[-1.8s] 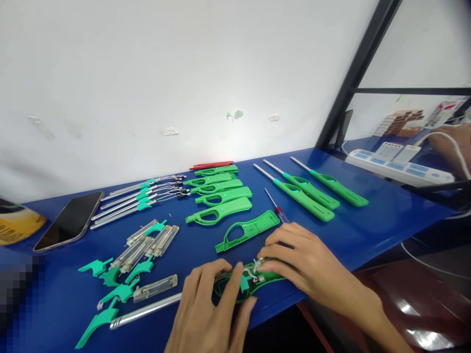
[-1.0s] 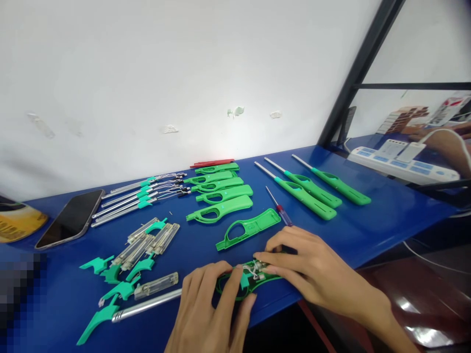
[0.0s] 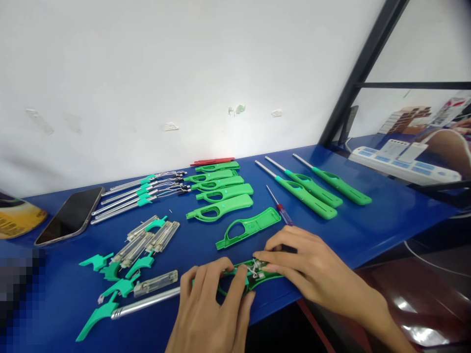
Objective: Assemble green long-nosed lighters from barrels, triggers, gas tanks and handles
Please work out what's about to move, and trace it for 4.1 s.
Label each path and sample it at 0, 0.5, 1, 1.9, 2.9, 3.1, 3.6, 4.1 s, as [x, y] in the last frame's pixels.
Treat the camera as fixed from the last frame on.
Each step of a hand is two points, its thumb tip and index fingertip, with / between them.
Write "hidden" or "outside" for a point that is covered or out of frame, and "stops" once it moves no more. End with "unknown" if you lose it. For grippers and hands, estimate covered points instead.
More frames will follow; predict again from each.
right hand: [268, 263]/[255, 262] [268, 263]/[253, 260] [268, 264]/[253, 260] [269, 266]/[256, 266] [270, 265]/[254, 261] [270, 265]/[252, 257] [273, 268]/[245, 269] [271, 269]/[245, 269]

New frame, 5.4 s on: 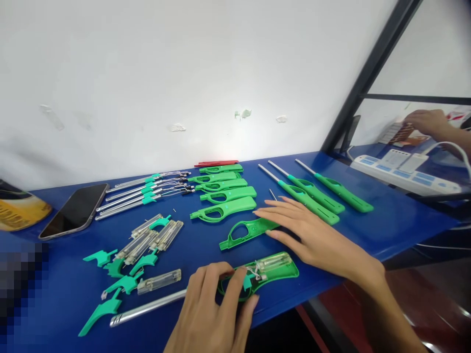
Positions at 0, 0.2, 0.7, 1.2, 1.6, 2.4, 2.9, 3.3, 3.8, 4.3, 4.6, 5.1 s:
green handle cover shell: [252, 229] [252, 229] [252, 229] [252, 229] [252, 229] [255, 272] [272, 237] [242, 258] [235, 264] stops
left hand: [242, 289]/[244, 269] [244, 293]/[246, 270] [241, 293]/[246, 267] [240, 294]/[253, 273] [242, 293]/[254, 273] unknown
right hand: [269, 237]/[253, 216] [270, 237]/[255, 223] [277, 270]/[271, 270] [275, 270]/[272, 273] [277, 234]/[258, 224] [285, 262]/[254, 255] [289, 245]/[270, 232] [244, 269]/[251, 279] [238, 271]/[248, 283] stops

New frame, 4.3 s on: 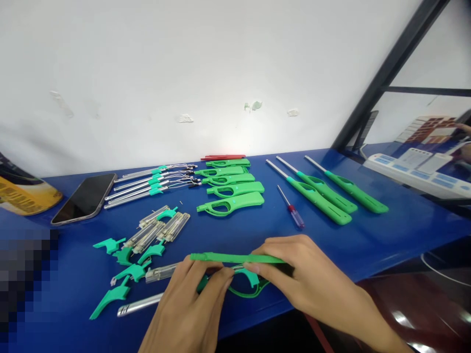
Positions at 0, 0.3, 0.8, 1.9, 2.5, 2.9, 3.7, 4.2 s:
right hand: [244, 264]/[253, 280] [245, 268]/[255, 282] [245, 265]/[257, 281] [245, 266]/[259, 282] [248, 258]/[269, 281] [248, 257]/[269, 280] [247, 261]/[259, 273] [246, 257]/[272, 276]

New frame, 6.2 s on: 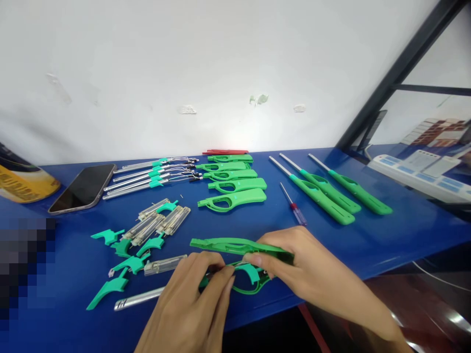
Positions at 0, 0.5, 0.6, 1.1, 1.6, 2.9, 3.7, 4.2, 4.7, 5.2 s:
green handle cover shell: [243, 246] [243, 249] [243, 250] [246, 249] [244, 255] [243, 257] [243, 258] [244, 255] [243, 255] [259, 244]
left hand: [220, 282]/[237, 266] [219, 285]/[236, 268] [218, 285]/[236, 272] [220, 285]/[236, 268] [219, 283]/[236, 268] [216, 285]/[237, 258] [217, 286]/[238, 266] [214, 289]/[239, 266] [219, 284]/[241, 256] [221, 283]/[242, 260]
right hand: [244, 254]/[271, 279] [244, 255]/[269, 279] [244, 257]/[268, 280] [245, 258]/[266, 279] [245, 261]/[259, 278] [246, 263]/[259, 280] [245, 263]/[255, 278] [244, 263]/[258, 280] [245, 262]/[254, 278] [276, 245]/[258, 240]

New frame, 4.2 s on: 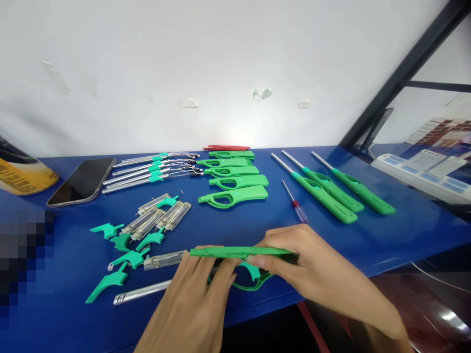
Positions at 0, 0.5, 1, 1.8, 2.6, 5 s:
green handle cover shell: [245, 252] [244, 251] [261, 241] [264, 263] [264, 263] [264, 272]
left hand: [214, 285]/[240, 262] [219, 280]/[242, 253] [221, 279]/[243, 257] [215, 278]/[234, 260] [202, 280]/[236, 257] unknown
right hand: [246, 260]/[259, 277] [246, 259]/[255, 275] [279, 242]/[259, 237] [267, 279]/[255, 250] [269, 273]/[254, 244] [280, 280]/[275, 273]

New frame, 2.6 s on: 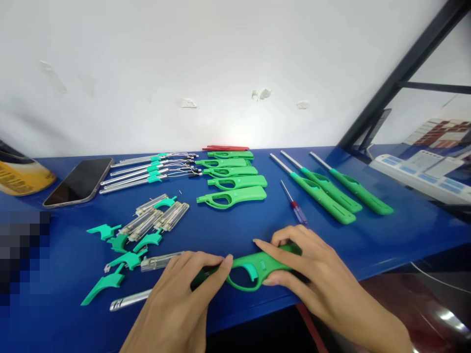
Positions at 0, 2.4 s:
right hand: [268, 274]/[252, 245] [279, 281]/[274, 273]

